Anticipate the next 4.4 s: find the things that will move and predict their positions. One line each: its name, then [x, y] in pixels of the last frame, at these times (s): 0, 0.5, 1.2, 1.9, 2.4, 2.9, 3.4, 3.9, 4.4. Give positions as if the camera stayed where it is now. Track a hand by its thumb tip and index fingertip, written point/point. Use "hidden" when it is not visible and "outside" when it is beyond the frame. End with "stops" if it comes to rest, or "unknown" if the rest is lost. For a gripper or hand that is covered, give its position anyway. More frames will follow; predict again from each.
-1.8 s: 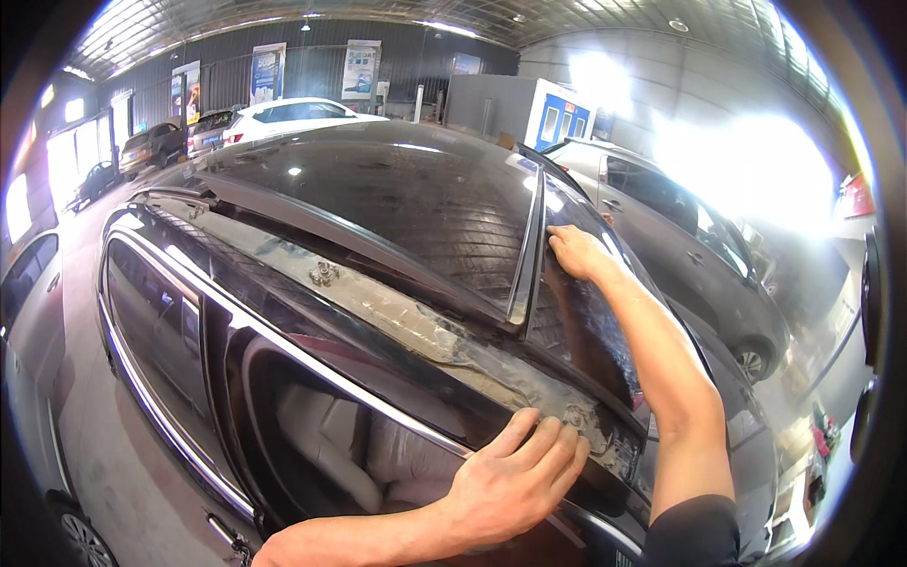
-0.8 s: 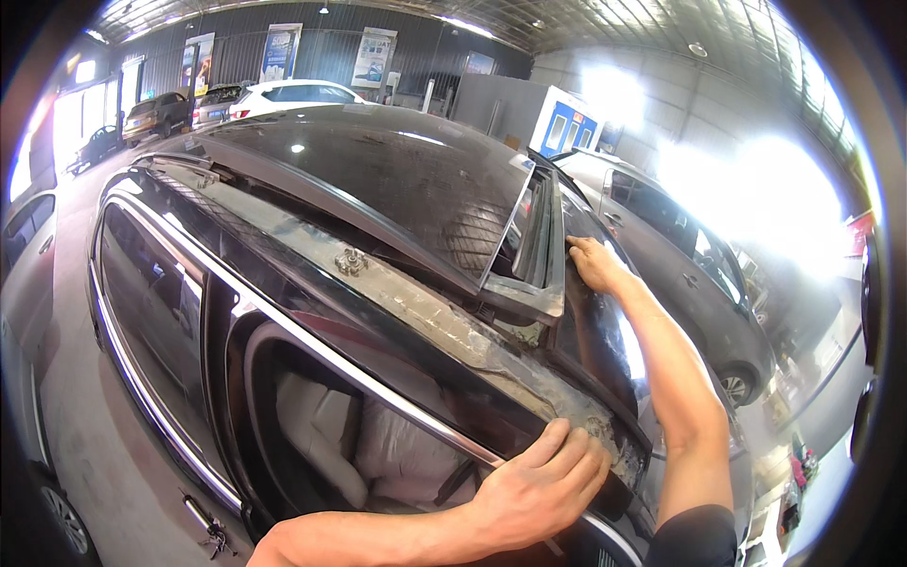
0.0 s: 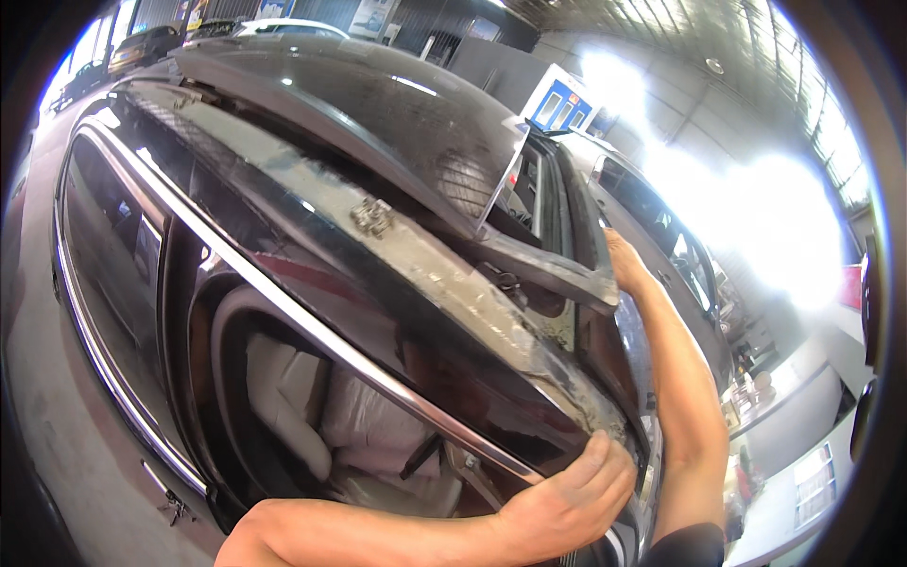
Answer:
left hand: [614, 503]/[622, 463] [610, 522]/[631, 467] [602, 512]/[619, 465] [591, 501]/[616, 464] [597, 488]/[622, 460] [598, 495]/[620, 459] [602, 493]/[620, 463] [604, 506]/[619, 466] [609, 507]/[623, 467]

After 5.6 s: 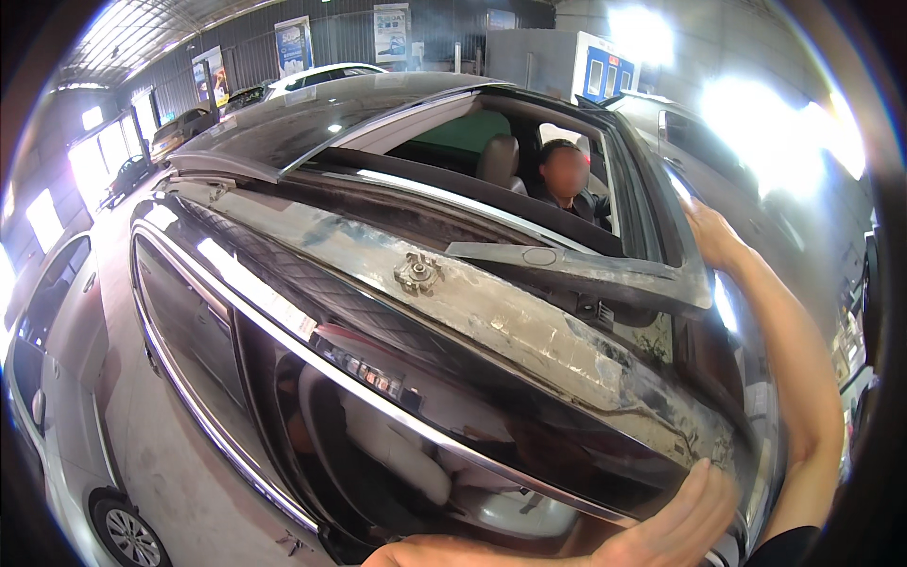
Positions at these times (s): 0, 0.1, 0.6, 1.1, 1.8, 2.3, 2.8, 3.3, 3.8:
right hand: [680, 212]/[673, 200] [679, 211]/[672, 200] [677, 209]/[669, 201] [679, 212]/[671, 205] [668, 209]/[660, 205] [677, 214]/[667, 201] [665, 210]/[654, 198] stops

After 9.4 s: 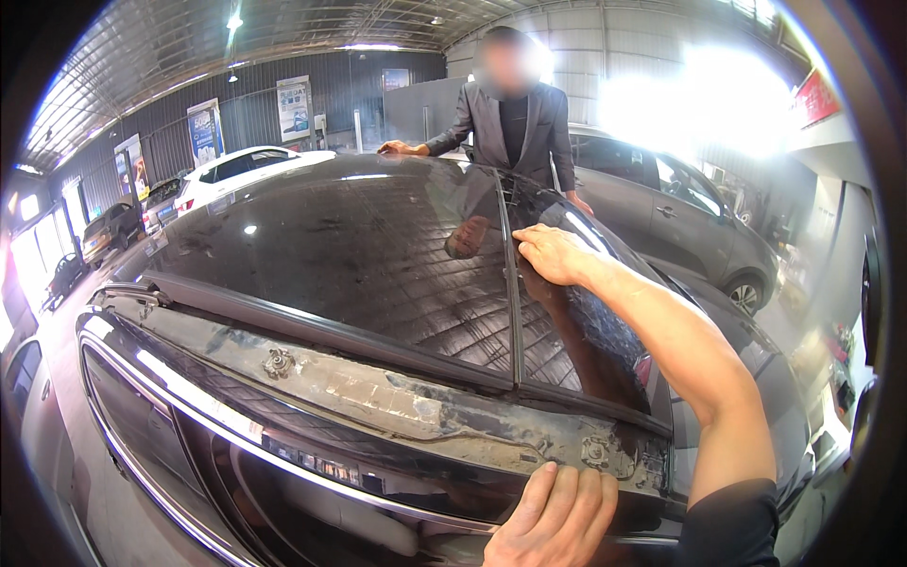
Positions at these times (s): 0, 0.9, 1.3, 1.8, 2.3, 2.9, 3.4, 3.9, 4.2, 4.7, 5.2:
left hand: [592, 504]/[601, 481] [597, 522]/[607, 482] [598, 524]/[608, 476] [605, 488]/[554, 389] [601, 481]/[552, 391] [602, 478]/[552, 390] [594, 468]/[547, 373] [586, 467]/[543, 373] [588, 465]/[541, 374] [593, 461]/[543, 374] [593, 455]/[551, 394]

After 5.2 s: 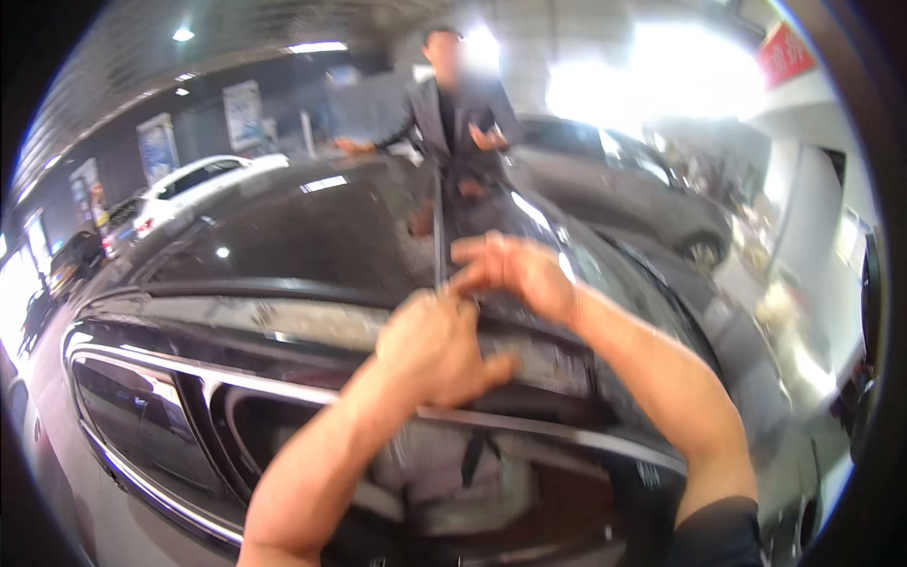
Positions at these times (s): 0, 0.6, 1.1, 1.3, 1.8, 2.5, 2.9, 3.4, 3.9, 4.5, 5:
left hand: [498, 360]/[457, 317] [490, 369]/[444, 294] [471, 386]/[442, 299] [455, 368]/[435, 311] [447, 349]/[448, 339] [476, 214]/[457, 216] [462, 198]/[444, 206] [468, 198]/[447, 203] [464, 196]/[448, 204] [460, 206]/[451, 214] [442, 190]/[428, 206]
right hand: [480, 251]/[451, 260] [572, 359]/[575, 352] [543, 295]/[541, 293] [441, 280]/[436, 256] [381, 192]/[387, 177] [409, 158]/[401, 174] [413, 147]/[402, 166] [417, 145]/[412, 161] [408, 152]/[407, 171] [408, 161]/[407, 181] [445, 166]/[434, 182]

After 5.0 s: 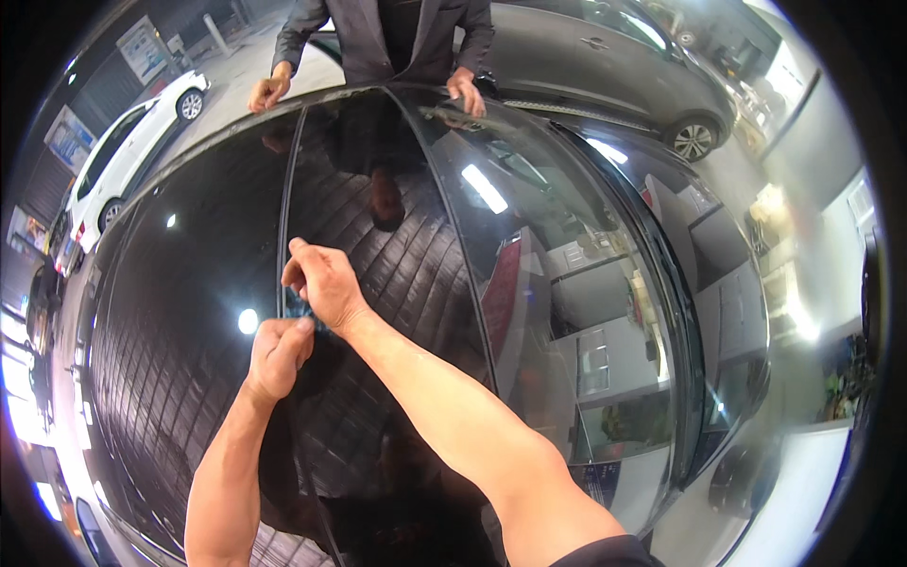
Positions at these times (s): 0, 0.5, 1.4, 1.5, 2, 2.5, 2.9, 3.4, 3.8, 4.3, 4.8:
left hand: [307, 324]/[298, 365] [286, 347]/[272, 383] [297, 362]/[278, 392] [302, 354]/[280, 384] [296, 315]/[280, 351] [298, 310]/[282, 347] [297, 306]/[280, 337] [282, 289]/[267, 323] [309, 302]/[289, 335] [317, 303]/[301, 346] [331, 315]/[319, 344]
right hand: [299, 243]/[291, 285] [382, 246]/[388, 270] [399, 185]/[397, 205] [401, 185]/[403, 204] [417, 339]/[426, 350] [440, 536]/[465, 538] outside outside outside [312, 437]/[331, 442] outside

